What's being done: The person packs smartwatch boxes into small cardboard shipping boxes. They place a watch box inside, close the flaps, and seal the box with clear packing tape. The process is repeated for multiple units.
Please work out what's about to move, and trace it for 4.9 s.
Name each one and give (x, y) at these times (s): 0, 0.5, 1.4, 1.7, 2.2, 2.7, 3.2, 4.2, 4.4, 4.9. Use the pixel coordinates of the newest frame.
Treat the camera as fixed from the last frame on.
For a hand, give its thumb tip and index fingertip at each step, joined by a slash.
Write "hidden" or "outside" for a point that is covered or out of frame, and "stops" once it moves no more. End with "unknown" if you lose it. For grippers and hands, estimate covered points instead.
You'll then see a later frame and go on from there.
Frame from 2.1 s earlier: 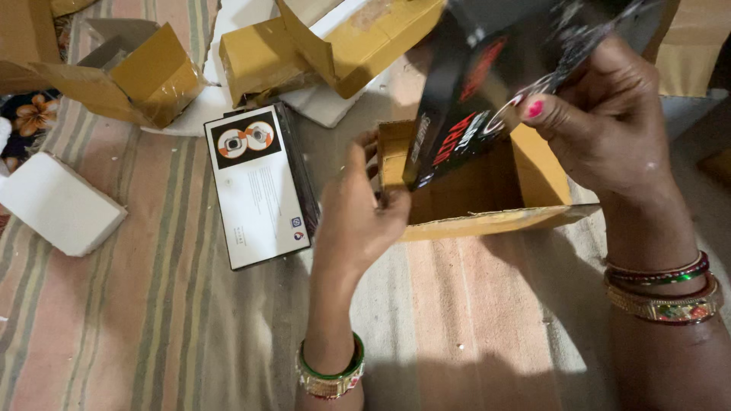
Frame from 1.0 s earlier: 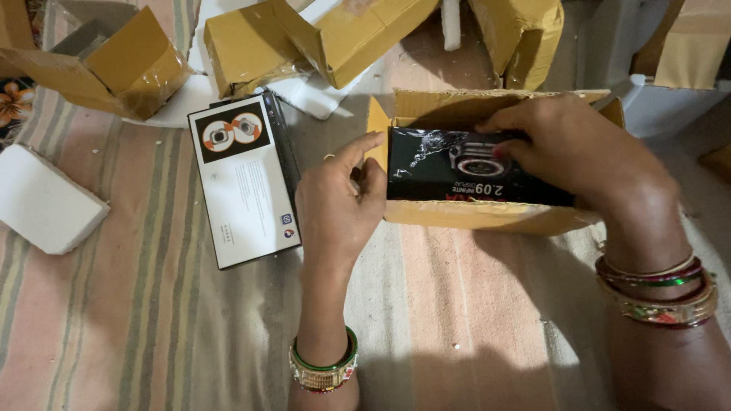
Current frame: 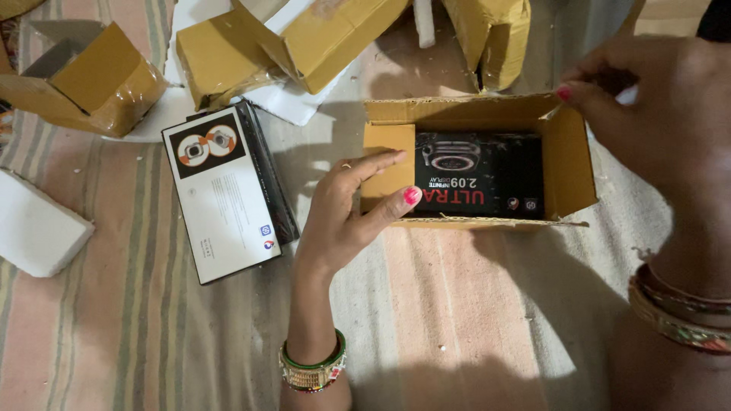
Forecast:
small brown cardboard shipping box: (477, 162) (479, 160) (465, 164) (465, 167) (433, 163) (435, 142) (427, 153) (427, 153) (427, 153) (427, 144)
piece of packing tape: hidden hidden hidden hidden hidden hidden hidden (636, 103) (645, 89) (586, 91)
left hand: (416, 199)/(400, 157) (388, 209)/(386, 137) (406, 161)/(347, 96) (407, 166)/(370, 127) (395, 157)/(377, 149) (375, 133)/(361, 122) (634, 22)/outside (591, 79)/outside (511, 97)/(476, 8) (400, 138)/(396, 124)
right hand: (572, 87)/(583, 73) (577, 101)/(587, 89) (534, 164)/(581, 65) (513, 206)/(518, 108) (490, 212)/(475, 113) (498, 146)/(513, 104) (680, 35)/(696, 47) (632, 115)/(652, 106) (647, 105)/(655, 105) (590, 104)/(588, 105)

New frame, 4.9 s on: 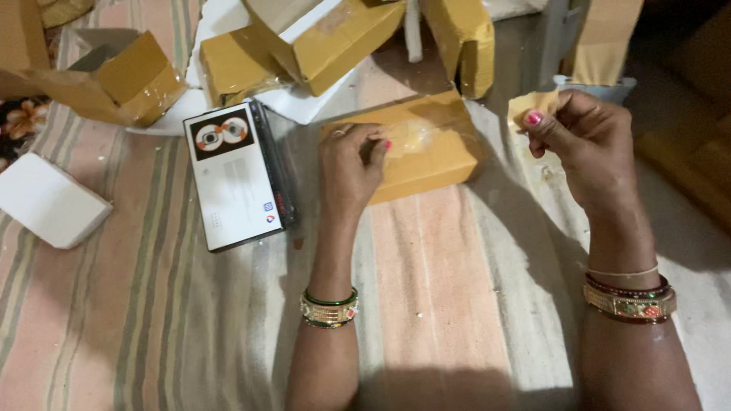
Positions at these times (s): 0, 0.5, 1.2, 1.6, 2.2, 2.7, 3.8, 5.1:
small brown cardboard shipping box: (405, 148) (395, 152) (390, 155) (394, 155) (400, 148) (394, 151) (386, 160) (383, 160)
piece of packing tape: (531, 110) (379, 144) (368, 153) (368, 155) (369, 158) stops
left hand: (384, 144)/(381, 132) (376, 149)/(363, 120) (350, 140)/(343, 121) (374, 138)/(352, 121) (363, 131)/(340, 106) (355, 136)/(321, 138) (353, 153)/(337, 123) (348, 150)/(326, 172)
right hand: (530, 118)/(528, 119) (400, 142)/(403, 129) (409, 147)/(410, 123) (361, 174)/(369, 120) (335, 196)/(335, 142) (420, 115)/(459, 79) (401, 141)/(401, 104) (441, 113)/(454, 126)

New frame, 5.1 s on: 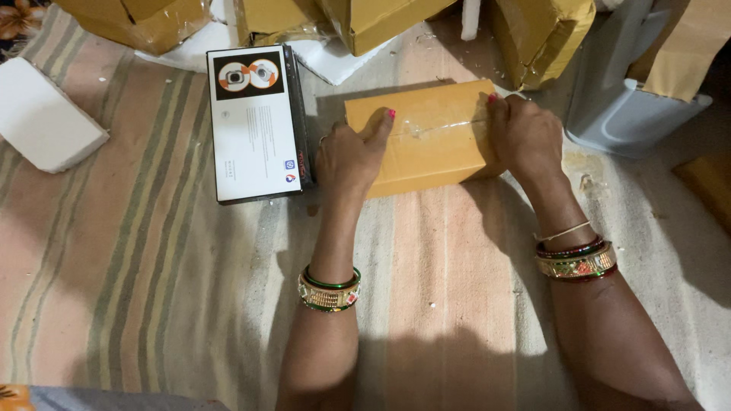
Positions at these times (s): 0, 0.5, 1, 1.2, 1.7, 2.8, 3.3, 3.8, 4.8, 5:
small brown cardboard shipping box: (425, 137) (442, 123) (439, 153) (423, 160) (437, 157) hidden hidden hidden hidden hidden
white smartwatch box tray: (255, 123) (255, 123) (255, 123) (255, 123) (255, 123) (255, 123) (255, 123) (255, 123) (274, 93) (349, 45)
black smartwatch box lid: hidden hidden hidden hidden hidden hidden hidden hidden (301, 73) (349, 46)
left hand: (393, 118)/(359, 140) (355, 97)/(371, 101) (397, 125)/(362, 94) (398, 125)/(355, 101) (405, 128)/(375, 139) unknown
right hand: (496, 98)/(502, 116) (601, 46)/(554, 85) (404, 147)/(406, 106) (431, 132)/(441, 91) (502, 106)/(503, 91) (489, 117)/(483, 114) (468, 144)/(465, 137) (462, 153)/(459, 140) (478, 151)/(479, 139) (484, 126)/(472, 122)

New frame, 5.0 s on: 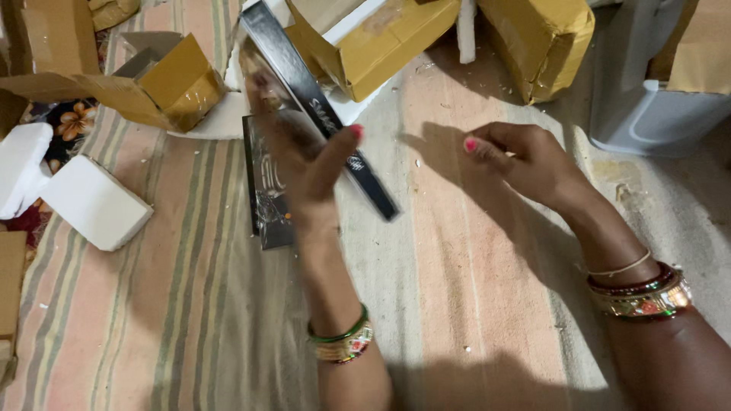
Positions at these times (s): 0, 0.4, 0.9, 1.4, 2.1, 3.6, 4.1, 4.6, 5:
white smartwatch box tray: (314, 118) (360, 124) (407, 131) (446, 137) (426, 162) (405, 153) (420, 156) (360, 146) (389, 150)
black smartwatch box lid: (320, 111) (422, 134) (453, 120) (450, 126) (488, 117) (438, 114) stops
black ribbed watch strap: hidden hidden hidden hidden hidden (478, 112) (416, 164) (349, 159) (379, 159)
black watch strap with loop: hidden hidden hidden hidden hidden hidden hidden (468, 197) (481, 117)
left hand: (352, 135)/(275, 78) (411, 114)/(430, 114) (427, 119)/(423, 96) (432, 134)/(418, 92) (446, 120)/(404, 118) (356, 125)/(394, 99) (355, 120)/(407, 104) (277, 138)/(323, 91) (320, 124)/(375, 94)
right hand: (473, 150)/(464, 145) (451, 192)/(450, 126) (476, 179)/(460, 113) (476, 175)/(460, 114) (493, 171)/(515, 109) (494, 129)/(487, 120) (445, 149)/(455, 141) (453, 199)/(480, 177) (494, 119)/(513, 93)

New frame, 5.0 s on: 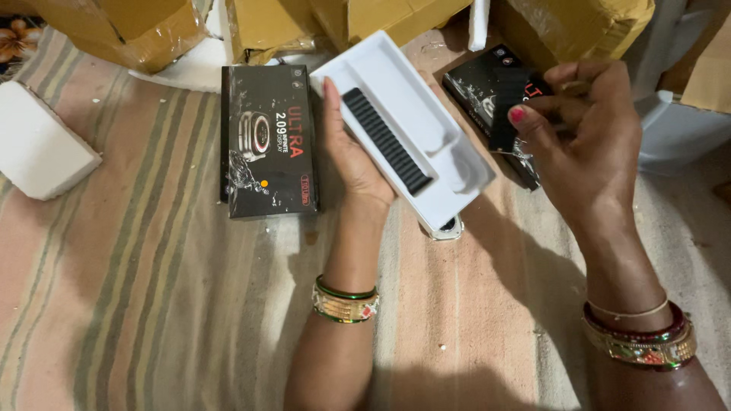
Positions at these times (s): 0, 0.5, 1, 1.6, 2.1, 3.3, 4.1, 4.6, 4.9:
white smartwatch box tray: (402, 130) (446, 148) (336, 112) (362, 116) (453, 146) (372, 118) (411, 131) (429, 138) (423, 136)
black ribbed watch strap: (386, 140) (448, 195) (341, 148) (365, 148) (446, 175) (372, 149) (405, 160) (424, 166) (420, 165)
black watch strap with loop: (506, 111) (426, 144) (305, 120) (332, 120) (426, 136) (339, 120) (379, 126) (398, 133) (393, 133)
white charging cable: hidden hidden (427, 174) (500, 115) (463, 132) (375, 102) (420, 117) (438, 126) (431, 123)
silver smartwatch body: (444, 228) (444, 228) (444, 228) (444, 228) (444, 228) (531, 113) (606, 117) (521, 151) (490, 160)
left hand: (326, 87)/(392, 65) (379, 91)/(433, 82) (236, 101)/(290, 60) (271, 90)/(335, 61) (379, 81)/(439, 88) (272, 95)/(336, 50) (324, 81)/(391, 60) (351, 87)/(404, 70) (343, 91)/(387, 73)
right hand: (520, 115)/(546, 89) (447, 151)/(463, 144) (461, 165)/(464, 160) (494, 117)/(499, 113) (505, 103)/(508, 83) (573, 82)/(532, 78) (703, 53)/(558, 40) (510, 128)/(498, 126) (488, 151)/(484, 134)

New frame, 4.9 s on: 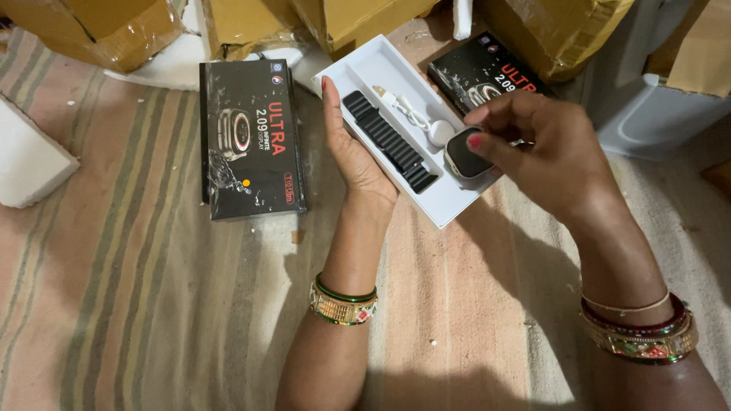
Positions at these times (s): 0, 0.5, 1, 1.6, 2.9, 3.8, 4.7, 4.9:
white smartwatch box tray: (408, 130) (397, 127) (334, 112) (383, 124) (392, 131) (386, 132) hidden hidden
black smartwatch box lid: (489, 78) (489, 78) (489, 78) (489, 78) (488, 90) (449, 79) (415, 132) (436, 139)
black ribbed watch strap: (405, 160) (396, 157) (338, 147) (386, 155) (381, 159) (371, 149) hidden hidden
black watch strap with loop: (377, 128) (367, 125) (302, 117) (355, 125) (359, 124) (348, 128) hidden hidden
white charging cable: (416, 116) (407, 113) (341, 97) (392, 110) (376, 99) hidden hidden hidden
silver smartwatch body: (469, 153) (460, 161) (404, 137) (448, 154) (455, 168) (447, 143) hidden hidden
white paper leaflet: (461, 163) (461, 163) (461, 163) (422, 78) (425, 165) (402, 141) hidden hidden
left hand: (323, 85)/(369, 65) (309, 82)/(366, 60) (233, 89)/(288, 56) (294, 89)/(342, 62) (306, 78)/(378, 62) (294, 94)/(336, 74) (370, 79)/(405, 80) (396, 84)/(421, 94)
right hand: (473, 144)/(469, 126) (473, 148)/(480, 130) (453, 164)/(464, 139) (470, 114)/(471, 116) (484, 125)/(501, 100) (486, 148)/(512, 103) (415, 211)/(451, 124) (456, 144)/(470, 120)

